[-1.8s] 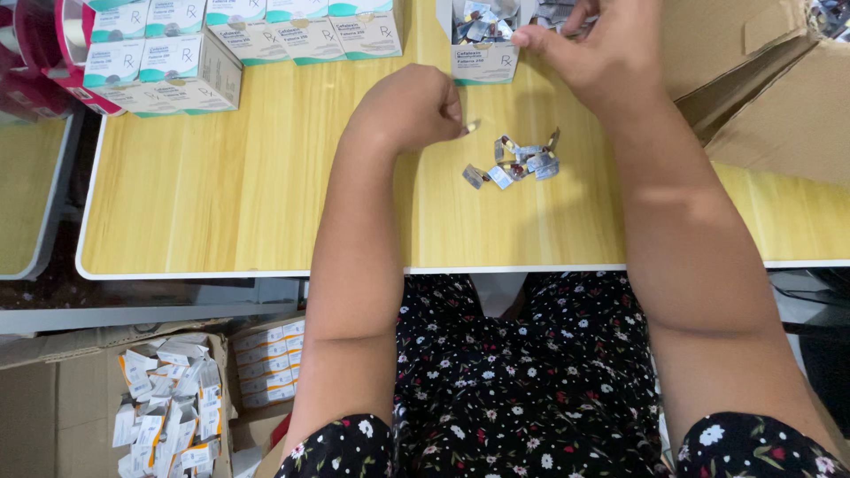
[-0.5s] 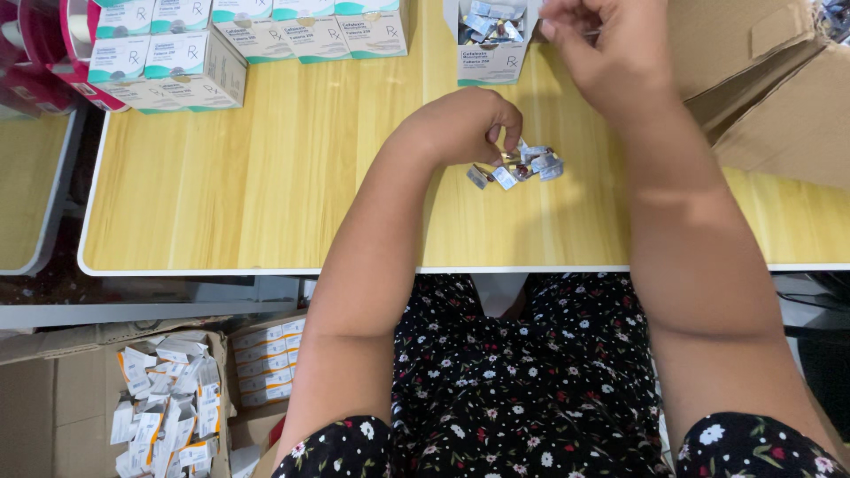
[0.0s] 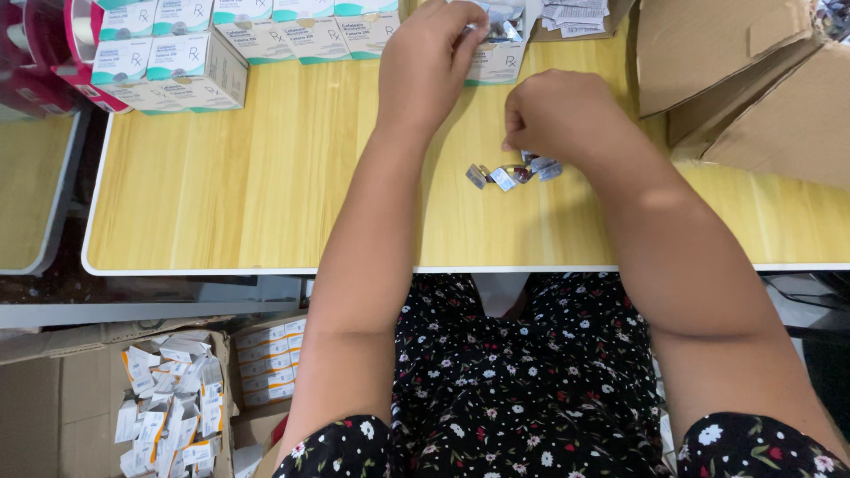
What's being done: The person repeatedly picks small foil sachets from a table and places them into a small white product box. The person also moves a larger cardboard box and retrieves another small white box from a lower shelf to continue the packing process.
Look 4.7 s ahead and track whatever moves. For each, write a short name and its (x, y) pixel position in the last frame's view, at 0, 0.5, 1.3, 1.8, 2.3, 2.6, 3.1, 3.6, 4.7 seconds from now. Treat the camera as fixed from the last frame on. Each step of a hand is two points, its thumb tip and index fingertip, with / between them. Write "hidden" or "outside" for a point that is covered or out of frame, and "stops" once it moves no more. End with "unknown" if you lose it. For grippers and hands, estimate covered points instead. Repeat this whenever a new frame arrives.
left hand: (480, 28)/(477, 20) (460, 144)/(463, 111) (460, 172)/(458, 156) (467, 22)/outside (443, 53)/(441, 46) (502, 171)/(493, 139) (498, 158)/(498, 150) (471, 22)/(466, 15) (472, 161)/(465, 145)
right hand: (511, 151)/(524, 140) (525, 35)/(540, 34) (505, 101)/(529, 98) (517, 164)/(488, 141) (514, 44)/(538, 40) (555, 136)/(544, 117) (530, 85)/(527, 85) (537, 83)/(546, 70) (533, 104)/(530, 100)

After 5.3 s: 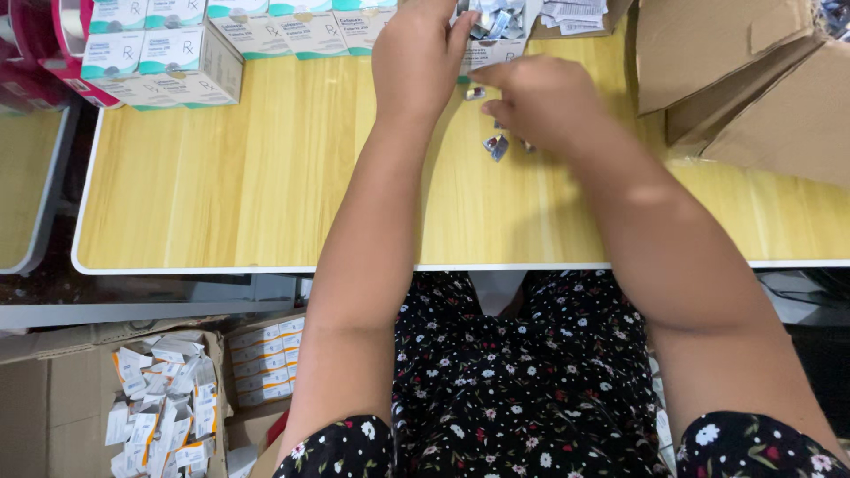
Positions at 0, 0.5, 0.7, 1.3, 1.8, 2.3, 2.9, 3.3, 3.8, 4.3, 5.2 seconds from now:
small foil capsule sachet: (529, 145) (529, 145) (529, 145) (529, 145) (529, 145) (514, 105) hidden hidden hidden hidden hidden
small foil capsule sachet: (501, 125) (501, 125) (501, 125) (501, 105) hidden hidden hidden hidden hidden hidden hidden
small foil capsule sachet: (498, 149) (498, 149) (498, 149) (498, 149) (492, 157) (472, 165) hidden hidden hidden hidden hidden
small foil capsule sachet: (475, 92) (501, 43) (524, 28) hidden hidden hidden hidden hidden hidden hidden hidden
small foil capsule sachet: hidden hidden hidden hidden hidden (490, 141) (490, 141) (490, 113) (532, 26) hidden hidden
left hand: (474, 10)/(458, 2) (449, 163)/(442, 142) (485, 166)/(469, 139) (462, 160)/(481, 139) (479, 167)/(482, 145) (457, 171)/(453, 156) (476, 24)/(458, 16) (455, 10)/(443, 17) (469, 21)/(455, 23) (515, 23)/(504, 23) (516, 1)/(504, 2)
right hand: (488, 112)/(476, 81) (506, 46)/(513, 30) (527, 34)/(535, 29) (522, 97)/(512, 94) (545, 123)/(540, 105) (518, 110)/(525, 93) (503, 143)/(489, 123) (512, 109)/(501, 102) (535, 24)/(534, 9) unknown

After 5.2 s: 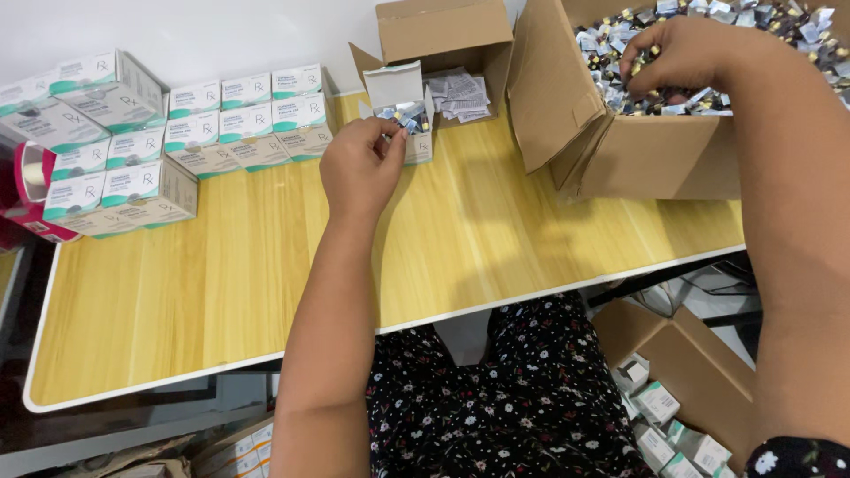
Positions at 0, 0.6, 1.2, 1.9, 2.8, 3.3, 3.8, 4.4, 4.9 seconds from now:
handful of foil capsule sachets: (651, 66) (457, 122) (373, 250) (378, 273) stops
left hand: (404, 135)/(395, 136) (384, 138)/(374, 138) (389, 246)/(384, 208) (379, 245)/(379, 232) (373, 196)/(378, 186) (384, 222)/(385, 216) (383, 142)/(374, 142) (384, 211)/(381, 202) (400, 222)/(402, 195)
right hand: (636, 94)/(628, 78) (474, 131)/(464, 108) (411, 245)/(385, 225) (424, 211)/(412, 198) (424, 214)/(423, 206) (421, 145)/(427, 133) (402, 203)/(388, 189) (411, 147)/(411, 138) (444, 178)/(434, 171)

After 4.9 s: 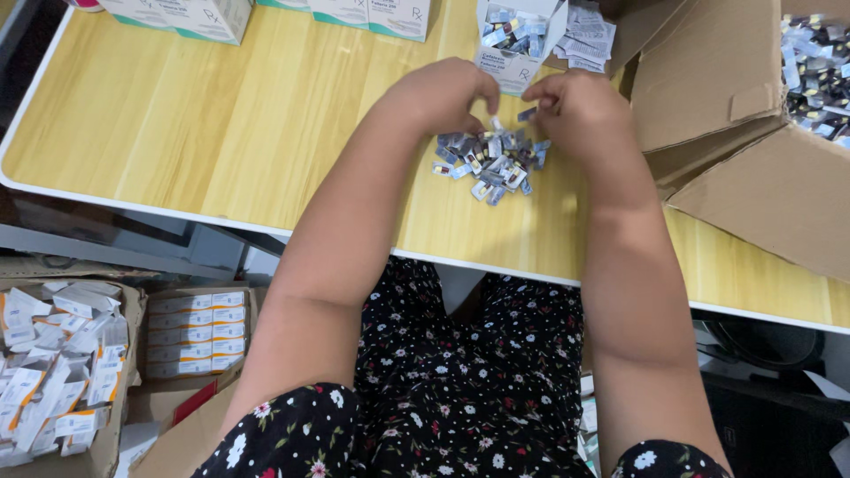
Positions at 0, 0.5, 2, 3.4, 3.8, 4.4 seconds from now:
left hand: (475, 137)/(490, 109) (476, 139)/(479, 128) (470, 146)/(484, 128) (471, 149)/(483, 135) (503, 55)/(509, 38) (461, 131)/(468, 112)
right hand: (541, 111)/(534, 98) (546, 62)/(565, 27) (518, 127)/(519, 124) (517, 147)/(510, 134) (518, 147)/(515, 131) (533, 114)/(541, 106)

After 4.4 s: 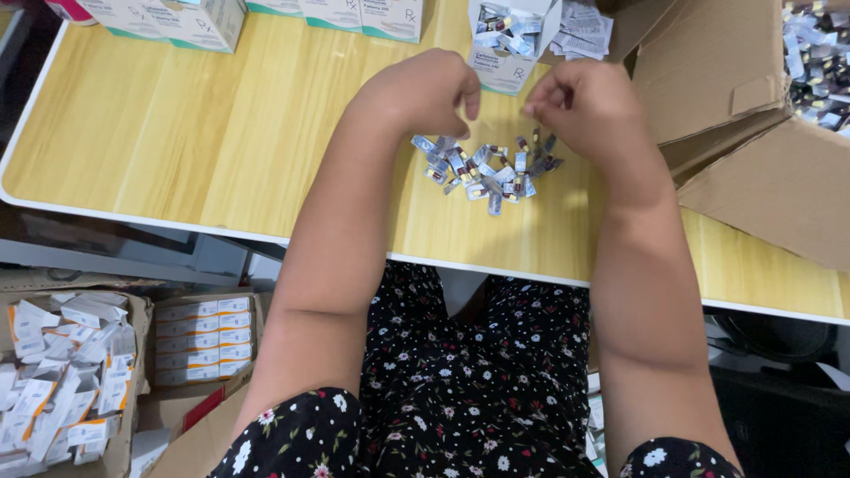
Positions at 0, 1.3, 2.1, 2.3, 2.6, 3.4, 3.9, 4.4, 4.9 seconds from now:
small white and teal product box: (506, 46) (506, 46) (517, 52) (518, 58) (516, 52) (503, 49) (505, 49) (505, 63) (509, 67)
left hand: (456, 130)/(463, 111) (484, 40)/outside (502, 85)/outside (497, 92)/(479, 10) (498, 92)/(477, 34) (485, 89)/(467, 16) (500, 72)/(476, 17) (491, 92)/(491, 51) (493, 90)/(477, 41)
right hand: (530, 110)/(537, 102) (563, 51)/(585, 22) (528, 76)/(579, 2) (524, 69)/(585, 1) (528, 67)/(581, 23) (541, 60)/(584, 39) (501, 122)/(502, 109) (541, 64)/(531, 55) (526, 74)/(558, 30)

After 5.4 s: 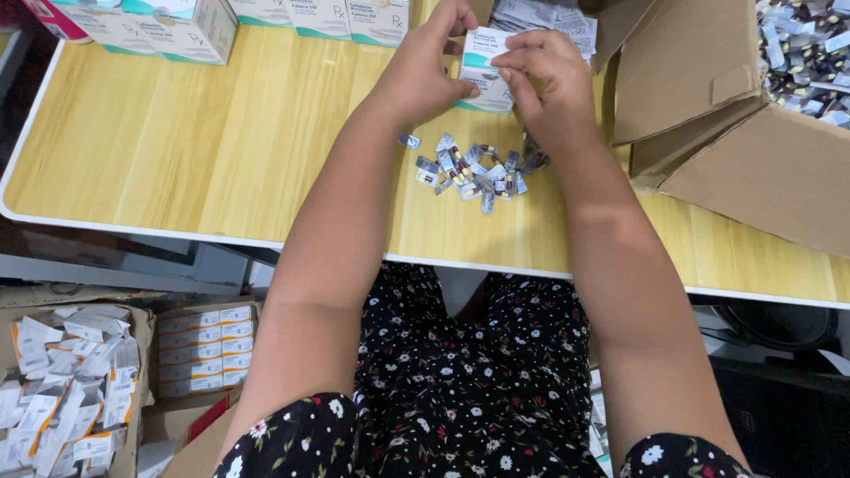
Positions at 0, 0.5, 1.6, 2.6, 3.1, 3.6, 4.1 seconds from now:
small white and teal product box: (489, 69) (493, 65) hidden outside stops
handful of foil capsule sachets: hidden hidden hidden hidden (766, 118) outside (649, 29)
left hand: (479, 97)/(474, 29) (475, 88)/(498, 49) outside (516, 65)/(518, 59) (517, 71)/(524, 62) (500, 73)/(505, 65) (476, 84)/(476, 77)
right hand: (503, 72)/(498, 61) (501, 85)/(518, 71) (526, 75)/(531, 53) (783, 70)/outside (742, 151)/(735, 98) (822, 63)/(828, 48) (619, 38)/(622, 14)

